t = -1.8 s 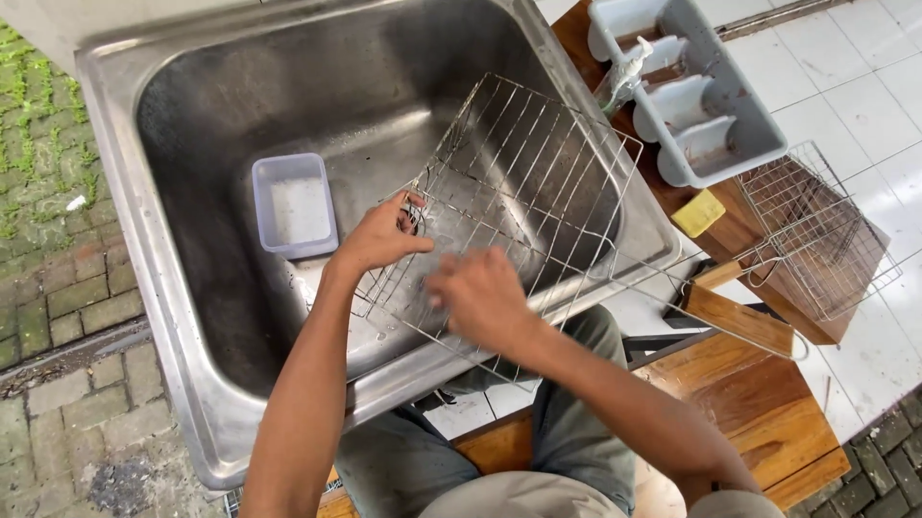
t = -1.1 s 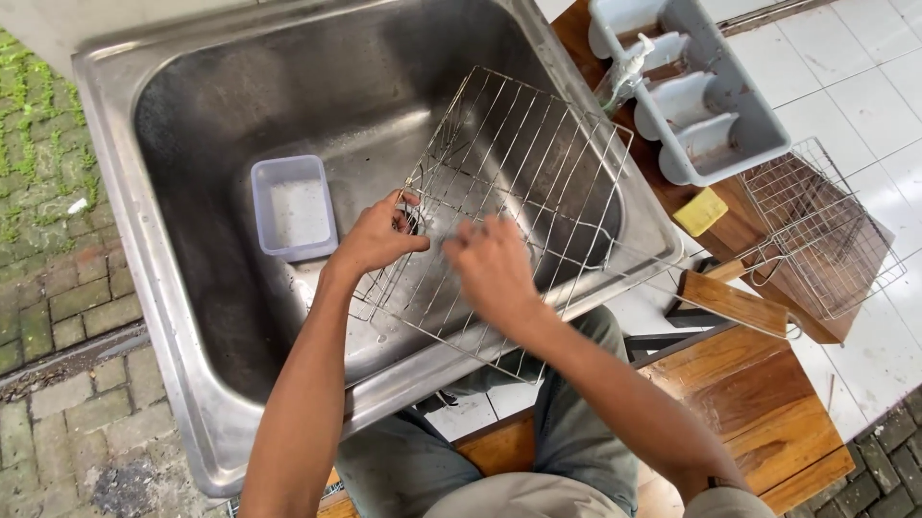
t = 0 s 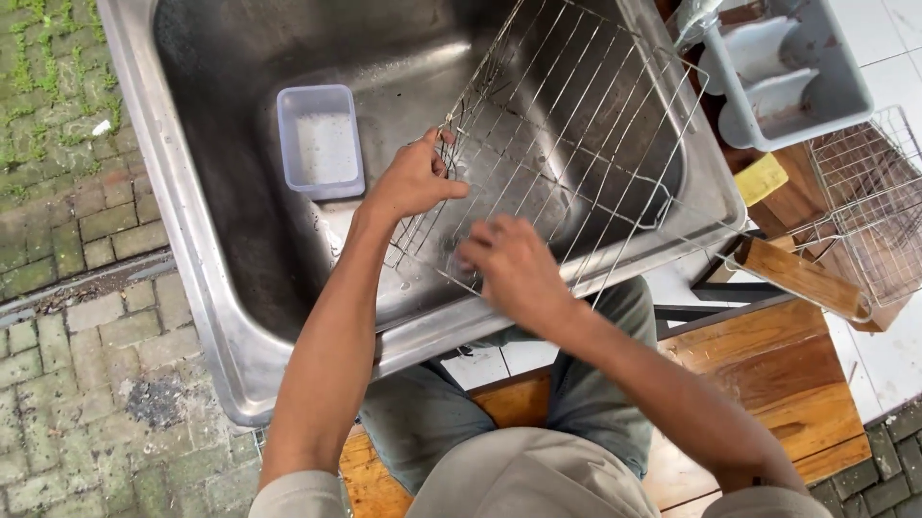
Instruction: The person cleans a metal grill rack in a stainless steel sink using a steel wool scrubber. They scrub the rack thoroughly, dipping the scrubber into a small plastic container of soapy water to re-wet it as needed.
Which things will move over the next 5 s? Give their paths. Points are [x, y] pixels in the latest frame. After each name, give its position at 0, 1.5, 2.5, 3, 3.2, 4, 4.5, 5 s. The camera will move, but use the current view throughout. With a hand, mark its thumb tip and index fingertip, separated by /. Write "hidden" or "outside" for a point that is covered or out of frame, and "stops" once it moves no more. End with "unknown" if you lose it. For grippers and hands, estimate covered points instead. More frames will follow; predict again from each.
steel wool scrubber: [460, 265] [531, 189] [487, 252] [516, 201] [481, 272] [501, 230] [472, 263] [514, 201]
right hand: [471, 259]/[467, 268] [536, 187]/[540, 190] [503, 270]/[488, 251] [528, 203]/[523, 207] [515, 263]/[489, 270] [528, 222]/[501, 228] [506, 258]/[481, 271] [535, 198]/[511, 208]

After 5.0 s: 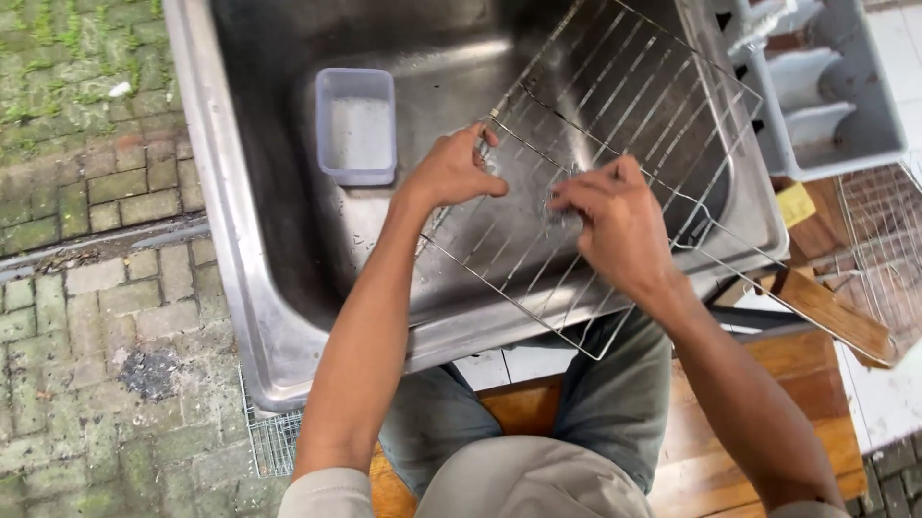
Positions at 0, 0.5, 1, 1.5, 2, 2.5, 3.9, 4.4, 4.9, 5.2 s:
wire grill rack with wooden handle: [598, 176] [593, 182] [592, 188] [595, 182] [589, 160] [587, 169] [579, 167] stops
steel wool scrubber: [559, 206] [547, 255] [552, 254] [574, 213] [562, 196] [555, 216] [574, 227] [538, 275] [532, 279] [588, 201]
left hand: [511, 198]/[496, 155] [501, 189]/[493, 153] [499, 194]/[498, 155] [509, 192]/[487, 108] [539, 172]/[543, 141] [543, 172]/[552, 149] [515, 195]/[544, 143] [513, 189]/[542, 144] [516, 190]/[540, 145] [504, 184]/[536, 140]
right hand: [581, 205]/[557, 212] [590, 263]/[544, 251] [596, 267]/[546, 259] [615, 213]/[578, 213] [588, 191]/[567, 196] [574, 216]/[558, 220] [565, 217]/[576, 229] [576, 283]/[538, 273] [585, 301]/[537, 283] [598, 203]/[595, 199]

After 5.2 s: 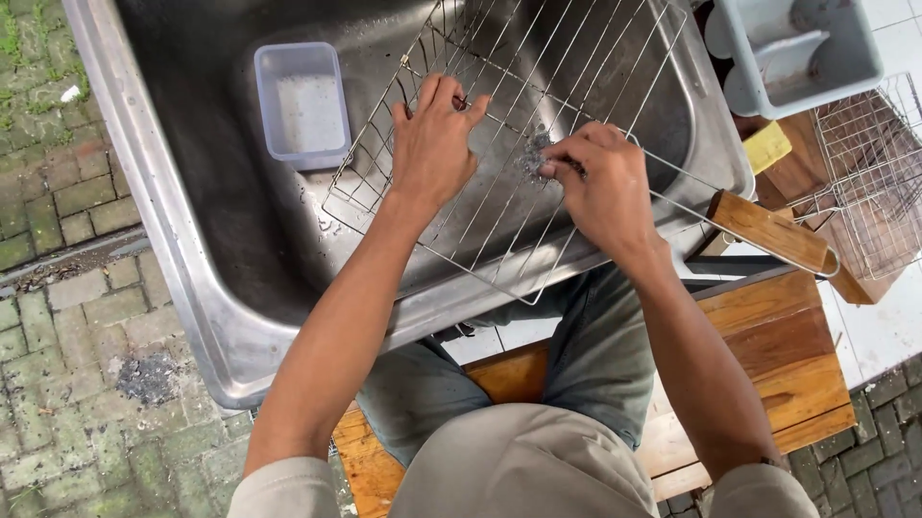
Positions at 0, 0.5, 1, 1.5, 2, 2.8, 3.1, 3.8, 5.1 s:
wire grill rack with wooden handle: [526, 127] [519, 125] [520, 122] [529, 128] [526, 130] [531, 127] [535, 132] [536, 134] [541, 140]
steel wool scrubber: [537, 160] [513, 233] [527, 234] [522, 267] [537, 220] [555, 203] [558, 187] [554, 187] [596, 180]
left hand: [455, 151]/[483, 100] [452, 147]/[480, 102] [459, 153]/[480, 103] [465, 154]/[487, 104] [471, 149]/[491, 102] [492, 127]/[493, 105] [490, 128]/[493, 107] [413, 79]/[370, 76] [528, 194]/[544, 130]
right hand: [548, 160]/[543, 157] [521, 241]/[525, 243] [583, 228]/[542, 246] [568, 269]/[540, 288] [547, 216]/[537, 204] [531, 213]/[553, 156] [542, 192]/[563, 129] [536, 202]/[609, 136] [596, 190]/[601, 164]

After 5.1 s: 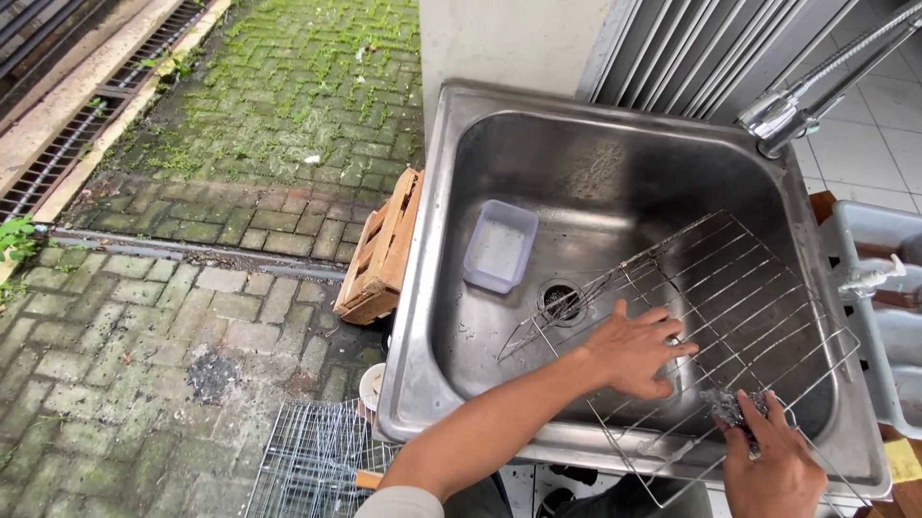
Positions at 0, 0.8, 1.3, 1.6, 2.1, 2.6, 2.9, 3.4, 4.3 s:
wire grill rack with wooden handle: [694, 353] [683, 338] [684, 333] [678, 338] [680, 333] [678, 333] [682, 337] [678, 328] [710, 345]
steel wool scrubber: [732, 409] [709, 406] [661, 435] [643, 448] [690, 418] [706, 390] [646, 435] [643, 430] [684, 379]
left hand: [670, 390]/[697, 346] [664, 367]/[675, 341] [669, 363]/[676, 341] [674, 362]/[678, 340] [666, 352]/[667, 348] [674, 353]/[673, 339] [675, 352]/[674, 343] [666, 346]/[666, 343] [693, 405]/[689, 382]
right hand: [729, 417]/[741, 397] [717, 420]/[721, 404] [661, 439]/[674, 422] [640, 460]/[650, 443] [692, 429]/[693, 416] [704, 399]/[713, 381] [653, 435]/[639, 421] [645, 445]/[635, 427] [788, 508]/[857, 474]

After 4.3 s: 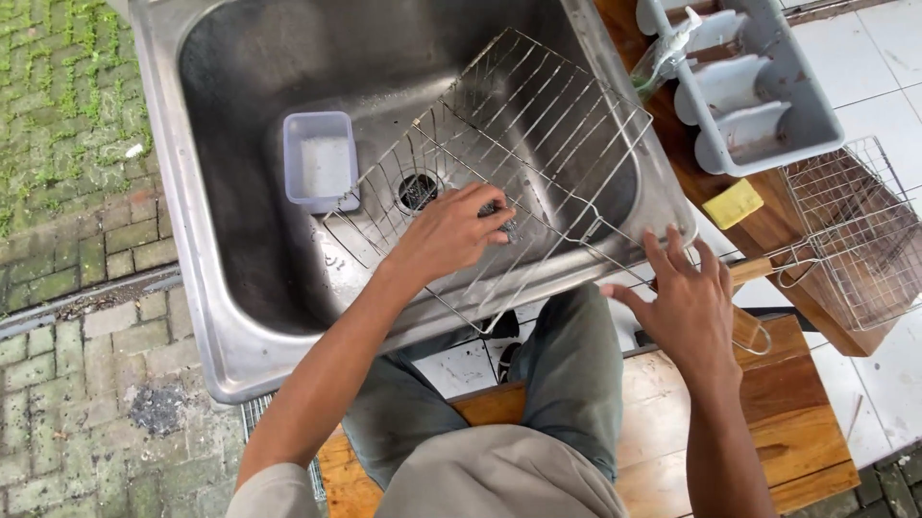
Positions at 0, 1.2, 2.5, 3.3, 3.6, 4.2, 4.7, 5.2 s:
steel wool scrubber: [497, 219] [505, 212] [536, 253] [500, 285] [460, 301] [475, 266] [393, 213] [493, 194]
left hand: [509, 238]/[505, 219] [501, 222]/[496, 239] [522, 266]/[523, 272] [477, 297]/[483, 311] [436, 310]/[460, 305] [474, 259]/[488, 260] [407, 205]/[408, 195] [489, 204]/[502, 183]
right hand: [601, 288]/[648, 234] [529, 205]/[544, 168] [539, 189]/[531, 166] [537, 191]/[530, 165] [535, 189]/[527, 164] [537, 192]/[529, 167] stops

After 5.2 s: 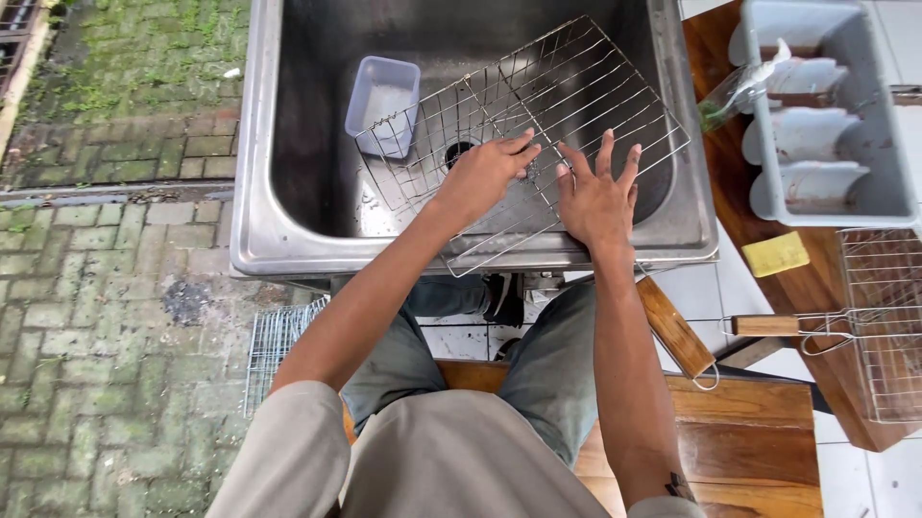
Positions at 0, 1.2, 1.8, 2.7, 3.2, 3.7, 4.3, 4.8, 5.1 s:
steel wool scrubber: [524, 163] [459, 201] [379, 144] [397, 146] [454, 89] [425, 107] [409, 112] [452, 65] [432, 82]
left hand: [518, 171]/[535, 153] [434, 216]/[464, 215] [373, 161]/[377, 141] [390, 143]/[392, 147] [460, 88]/[459, 78] [430, 117]/[431, 107] [419, 117]/[425, 119] [457, 73]/[462, 68] [460, 82]/[446, 79]

